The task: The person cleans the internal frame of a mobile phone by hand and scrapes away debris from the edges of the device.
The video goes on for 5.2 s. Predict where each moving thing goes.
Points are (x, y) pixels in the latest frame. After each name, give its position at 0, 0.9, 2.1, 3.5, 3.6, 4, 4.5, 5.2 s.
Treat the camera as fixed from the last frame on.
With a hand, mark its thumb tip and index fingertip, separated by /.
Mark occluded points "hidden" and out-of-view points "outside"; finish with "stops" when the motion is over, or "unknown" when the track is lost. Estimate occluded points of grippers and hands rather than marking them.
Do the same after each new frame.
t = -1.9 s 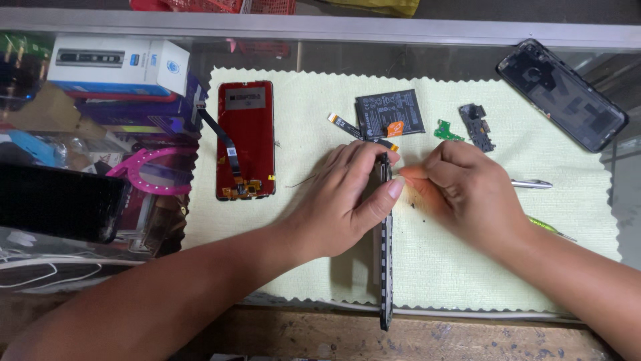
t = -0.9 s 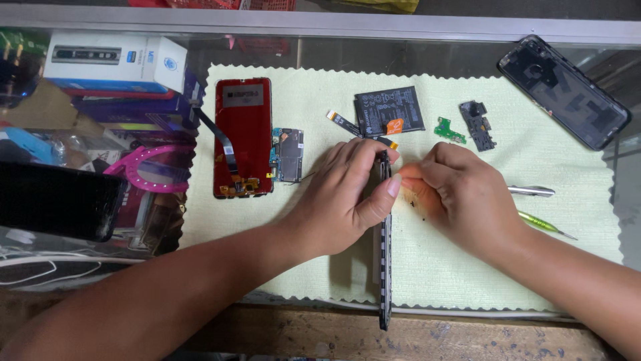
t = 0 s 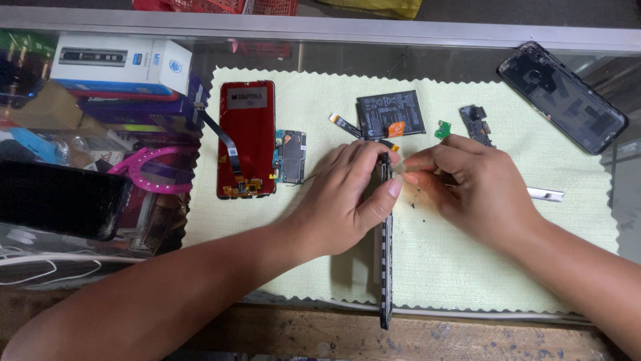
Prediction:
silver metal utility knife: (535, 194) (525, 182) (532, 198) (524, 191) (524, 196) (521, 187) (519, 181) (518, 180)
right hand: (413, 180)/(410, 169) (411, 186)/(403, 172) (419, 184)/(414, 176) (413, 195)/(416, 186) (414, 190)/(413, 180) (414, 199)/(413, 190) stops

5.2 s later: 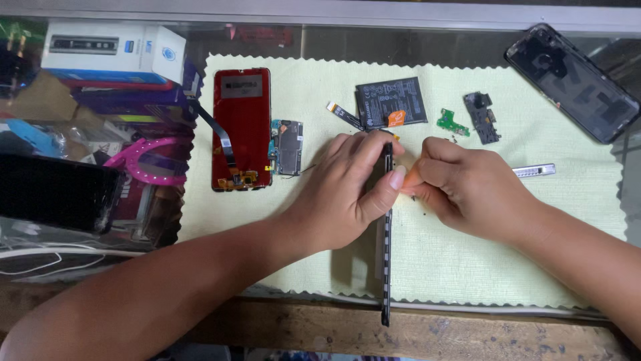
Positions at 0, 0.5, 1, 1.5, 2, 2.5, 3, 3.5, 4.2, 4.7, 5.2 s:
silver metal utility knife: (524, 172) (518, 173) (529, 178) (525, 188) (526, 188) (526, 183) (523, 185) (524, 188) (530, 181) (532, 199) (548, 185)
right hand: (411, 195)/(414, 188) (409, 197)/(418, 191) (416, 185)/(416, 173) (429, 213)/(409, 194) (414, 176)/(414, 166) (418, 192)/(411, 181) (415, 182)/(417, 175) (419, 176)/(409, 158) (428, 194)/(411, 176) (432, 219)/(403, 192) (419, 169)/(415, 159)

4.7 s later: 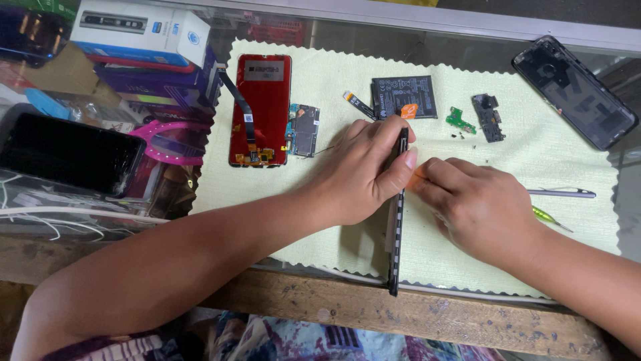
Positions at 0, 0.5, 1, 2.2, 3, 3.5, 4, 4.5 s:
silver metal utility knife: (539, 192) (556, 177) (541, 181) (545, 176) (539, 189) (537, 180) (538, 183) (536, 189)
right hand: (440, 209)/(414, 181) (432, 159)/(427, 149) (425, 161)/(421, 151) (426, 174)/(421, 159) (423, 170)/(422, 155) (428, 175)/(424, 160) (424, 186)/(423, 177) (426, 177)/(425, 166)

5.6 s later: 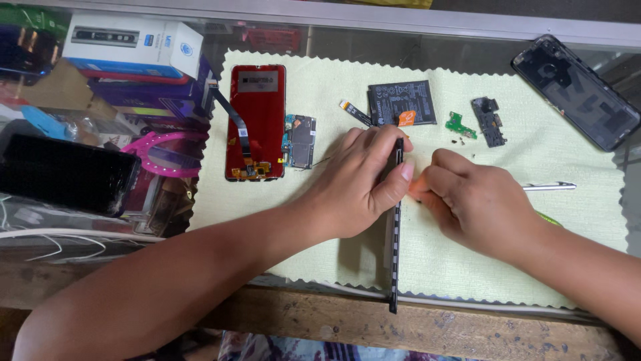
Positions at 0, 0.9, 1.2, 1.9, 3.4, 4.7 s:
silver metal utility knife: (534, 187) (533, 186) (535, 192) (550, 177) (544, 185) (536, 195)
right hand: (425, 199)/(428, 193) (425, 204)/(428, 194) (425, 199)/(428, 188) (435, 173)/(428, 157) (433, 200)/(416, 174) (423, 210)/(409, 194)

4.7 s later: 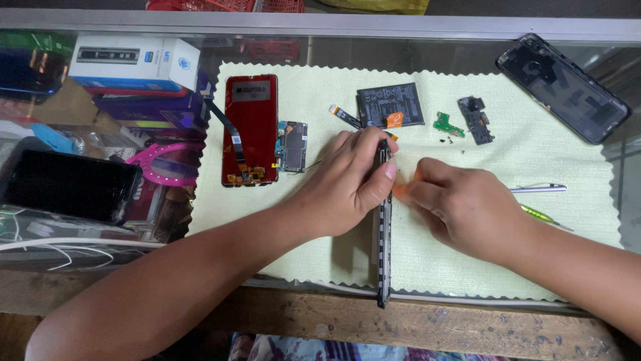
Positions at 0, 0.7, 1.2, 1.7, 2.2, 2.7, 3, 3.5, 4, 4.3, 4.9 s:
silver metal utility knife: (523, 190) (523, 186) (523, 190) (528, 182) (528, 184) (527, 192) (526, 191) (525, 196) (531, 206) (530, 207) (526, 208)
right hand: (415, 209)/(401, 194) (414, 189)/(418, 182) (416, 208)/(400, 193) (411, 176)/(404, 164) (413, 179)/(406, 164) (415, 181)/(406, 162) (414, 181)/(406, 163) (410, 197)/(408, 186) (409, 206)/(403, 195) (412, 200)/(409, 190) (409, 204)/(414, 199)

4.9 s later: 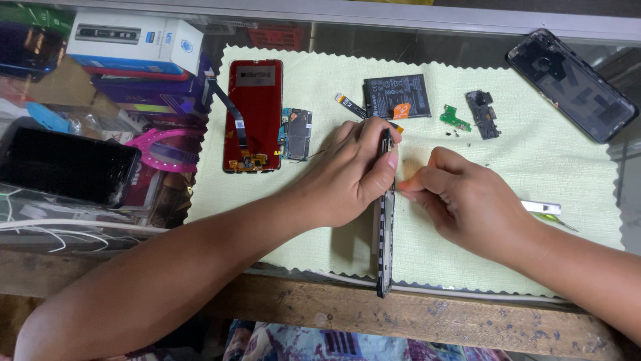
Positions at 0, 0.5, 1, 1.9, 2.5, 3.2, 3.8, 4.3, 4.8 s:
silver metal utility knife: (532, 206) (531, 203) (530, 208) (535, 211) (534, 215) (527, 205) (526, 209) (525, 204) (521, 194)
right hand: (413, 199)/(419, 194) (413, 202)/(419, 195) (413, 198)/(416, 191) (415, 205)/(415, 196) (414, 207)/(417, 198) (413, 217)/(410, 204) (419, 222)/(414, 212) (411, 218)/(411, 208) (413, 223)/(404, 212)

